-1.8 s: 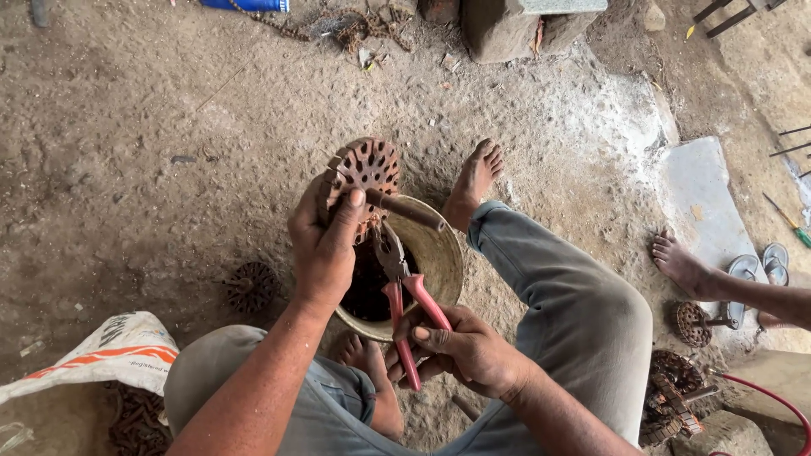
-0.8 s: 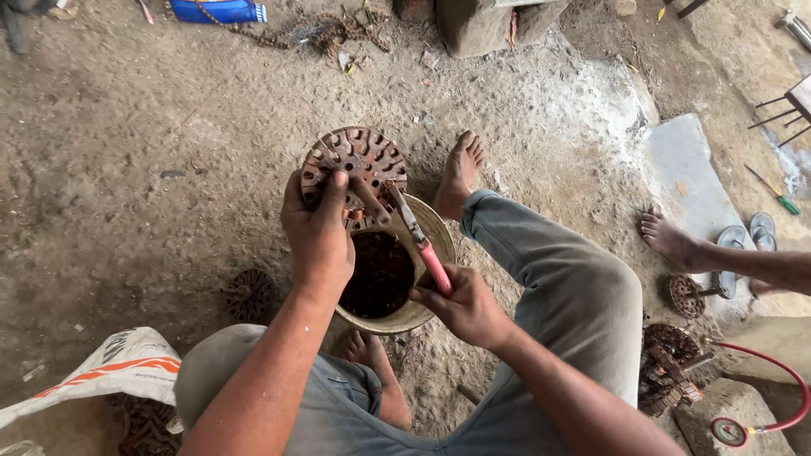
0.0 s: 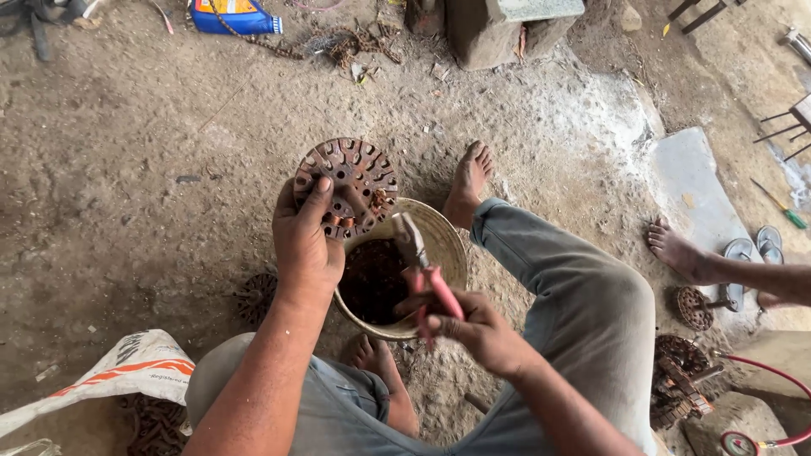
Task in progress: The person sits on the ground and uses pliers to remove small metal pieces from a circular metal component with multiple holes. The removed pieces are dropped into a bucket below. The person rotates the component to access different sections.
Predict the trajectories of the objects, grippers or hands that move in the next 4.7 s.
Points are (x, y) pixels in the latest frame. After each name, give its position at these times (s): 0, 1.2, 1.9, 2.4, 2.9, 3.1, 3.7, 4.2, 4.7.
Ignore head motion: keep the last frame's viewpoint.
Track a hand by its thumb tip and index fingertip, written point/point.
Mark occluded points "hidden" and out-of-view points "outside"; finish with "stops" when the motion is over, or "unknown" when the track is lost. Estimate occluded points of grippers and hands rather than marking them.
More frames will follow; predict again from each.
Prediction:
round slotted metal stator with shaft: (346, 187) (352, 222) (358, 202) (373, 205) (356, 251) (376, 222) (386, 209) (375, 208) (376, 211)
red-handled pliers: (422, 271) (389, 320) (404, 286) (413, 290) (375, 355) (405, 308) (406, 273) (407, 292) (410, 298)
left hand: (326, 183)/(323, 180) (335, 207)/(345, 185) (338, 196)/(330, 189) (350, 216)/(342, 202) (333, 247)/(348, 220) (367, 226)/(361, 209) (385, 214)/(377, 214) (360, 218)/(352, 208) (361, 222)/(352, 208)
right hand: (426, 317)/(408, 292) (378, 377)/(374, 352) (404, 331)/(392, 306) (438, 324)/(383, 305) (354, 418)/(352, 409) (379, 344)/(383, 347) (390, 299)/(393, 291) (417, 335)/(387, 321) (438, 340)/(385, 336)

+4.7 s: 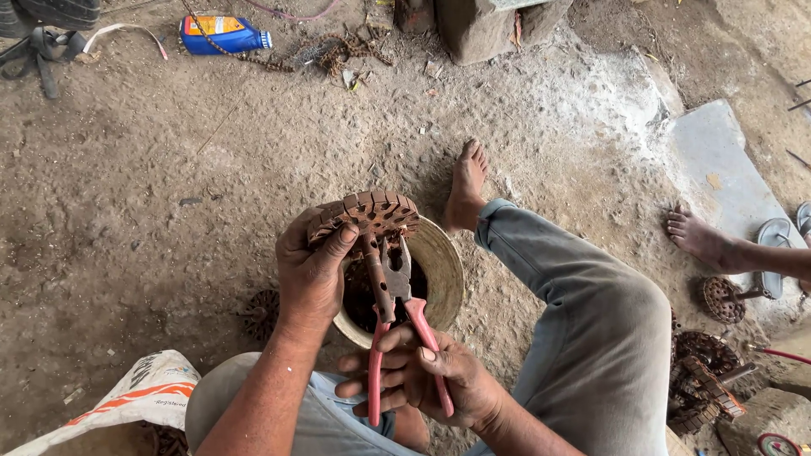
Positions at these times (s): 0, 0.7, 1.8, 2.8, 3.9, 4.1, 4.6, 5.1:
round slotted metal stator with shaft: (364, 220) (365, 219) (345, 261) (363, 231) (373, 247) (373, 239) (362, 233) (335, 232)
red-handled pliers: (400, 307) (404, 296) (394, 361) (415, 290) (422, 307) (422, 299) (421, 298) (430, 340)
left hand: (349, 233)/(339, 219) (352, 234)/(342, 220) (326, 268)/(338, 243) (364, 210)/(349, 218) (390, 254)/(370, 245) (383, 235)/(366, 236) (358, 222)/(343, 224) (300, 215)/(328, 204)
right hand: (429, 348)/(379, 347) (429, 333)/(385, 333) (403, 413)/(383, 415) (420, 304)/(431, 309) (423, 345)/(418, 341) (420, 333)/(425, 339) (418, 335)/(420, 342) (433, 382)/(413, 352)

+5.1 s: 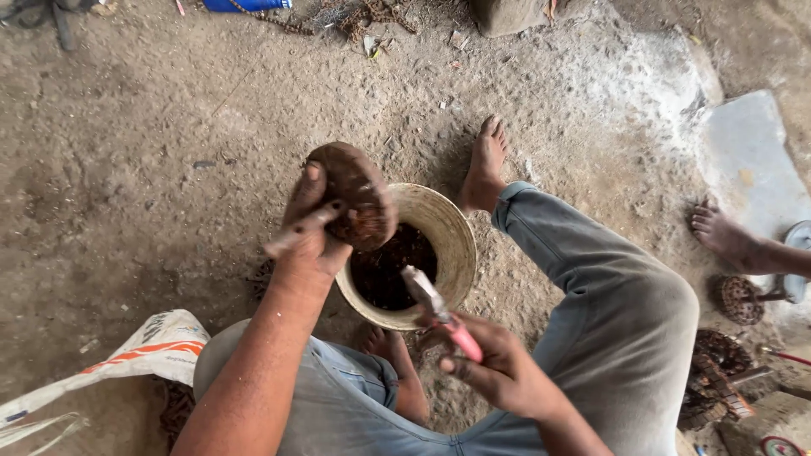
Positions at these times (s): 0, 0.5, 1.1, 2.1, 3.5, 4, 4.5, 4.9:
round slotted metal stator with shaft: (351, 198) (363, 240) (400, 230) (350, 238) (401, 241) (407, 249) (355, 249) (365, 250)
red-handled pliers: (441, 317) (440, 293) (476, 280) (451, 302) (458, 299) (437, 344) (395, 356) (432, 331)
left hand: (315, 177)/(345, 168) (336, 185)/(389, 211) (384, 181)/(409, 196) (322, 179)/(378, 222) (379, 184)/(409, 203) (391, 197)/(406, 212) (316, 196)/(367, 222) (328, 192)/(370, 225)
right hand: (441, 359)/(422, 327) (447, 335)/(438, 296) (486, 305)/(490, 259) (460, 341)/(463, 332) (471, 333)/(464, 312) (426, 416)/(422, 394) (415, 444)/(387, 393) (440, 384)/(438, 365)

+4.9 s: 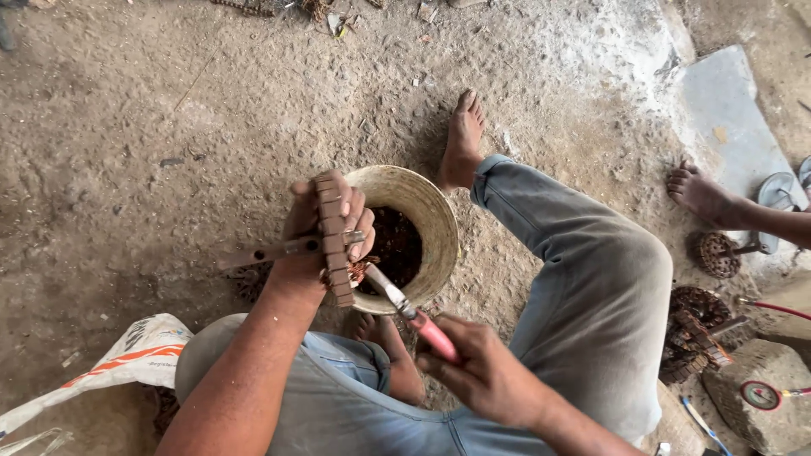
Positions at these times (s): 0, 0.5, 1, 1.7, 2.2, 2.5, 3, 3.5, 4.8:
round slotted metal stator with shaft: (335, 239) (363, 234) (358, 215) (335, 220) (313, 226) (327, 223) (358, 218) (367, 216) (358, 185)
red-handled pliers: (412, 315) (452, 252) (440, 241) (389, 319) (383, 311) (404, 304) (450, 257) (448, 265) (392, 265)
left hand: (289, 181)/(338, 212) (331, 181)/(367, 185) (339, 159)/(368, 172) (288, 173)/(333, 201) (262, 172)/(328, 206) (279, 166)/(331, 202) (325, 159)/(354, 177) (328, 164)/(361, 177) (335, 167)/(328, 191)
right hand: (423, 368)/(420, 349) (479, 276)/(466, 244) (463, 253)/(470, 215) (406, 389)/(376, 358) (395, 369)/(370, 331) (407, 354)/(392, 330) (465, 290)/(465, 251) (457, 306)/(463, 301) (415, 297)/(393, 322)

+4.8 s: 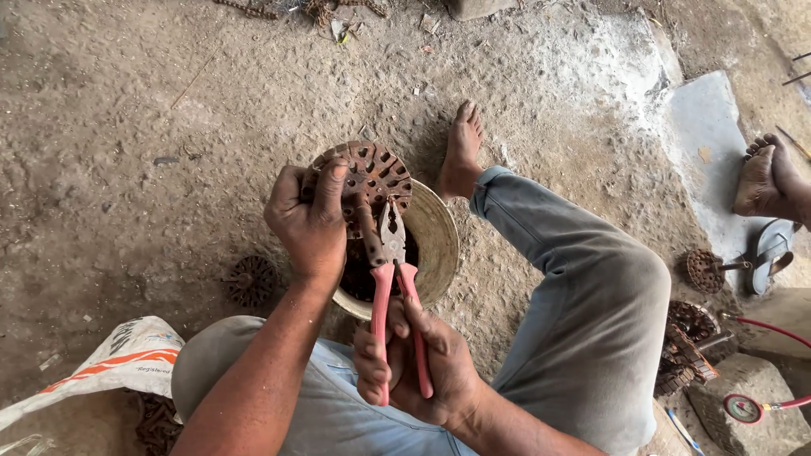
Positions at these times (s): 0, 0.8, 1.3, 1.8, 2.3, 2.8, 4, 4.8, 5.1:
round slotted metal stator with shaft: (361, 187) (362, 199) (357, 189) (356, 189) (343, 193) (351, 200) (370, 206) (371, 190) (372, 186)
red-handled pliers: (394, 269) (415, 281) (402, 281) (403, 277) (406, 269) (458, 242) (430, 267) (435, 240) (432, 232)
left hand: (340, 169)/(330, 193) (354, 174)/(333, 196) (345, 184)/(321, 200) (341, 184)/(317, 203) (319, 153)/(314, 188) (329, 155)/(328, 177) (371, 162)/(343, 192) (347, 155)/(342, 191) (359, 156)/(354, 181)
right hand: (417, 300)/(394, 325) (420, 326)/(419, 304) (429, 321)/(396, 337) (433, 312)/(409, 342) (410, 303)/(419, 288) (476, 267)/(464, 243) (439, 304)/(447, 308) (438, 275)/(441, 259) (433, 266)/(441, 240)

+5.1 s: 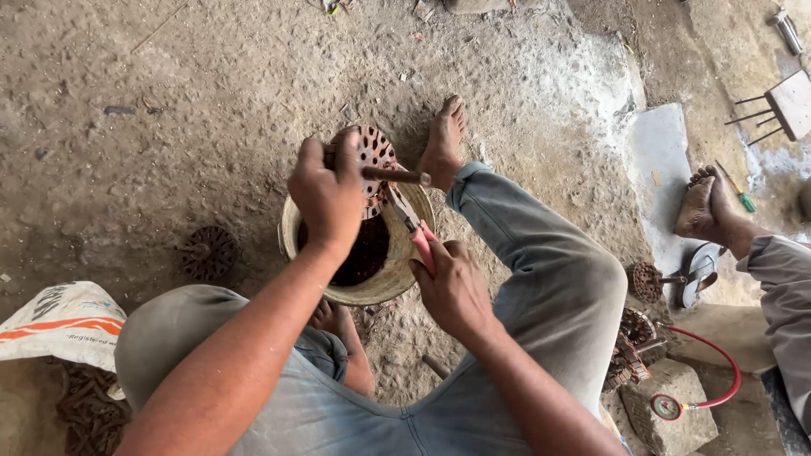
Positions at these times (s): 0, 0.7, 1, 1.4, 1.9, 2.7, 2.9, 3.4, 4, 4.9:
round slotted metal stator with shaft: (364, 172) (360, 160) (364, 175) (365, 179) (363, 186) (384, 160) (368, 169) (367, 171) (389, 175) (337, 155)
red-handled pliers: (417, 229) (414, 226) (409, 240) (398, 269) (409, 263) (423, 249) (422, 242) (416, 228) (397, 277) (394, 264)
left hand: (355, 139)/(344, 165) (349, 118)/(333, 146) (380, 138)/(339, 157) (387, 160)/(351, 160) (351, 132)/(350, 167) (388, 154)/(374, 174) (375, 164)/(371, 177) (379, 165)/(377, 188) (382, 189)/(387, 181) (319, 136)/(325, 142)
right hand: (414, 264)/(424, 238) (411, 263)/(418, 249) (412, 281)/(410, 259) (401, 336)/(398, 327) (404, 328)/(405, 323) (414, 319)/(411, 314) (433, 298)/(423, 282) (415, 268)/(426, 232) (419, 326)/(397, 321) (410, 310)/(392, 280)

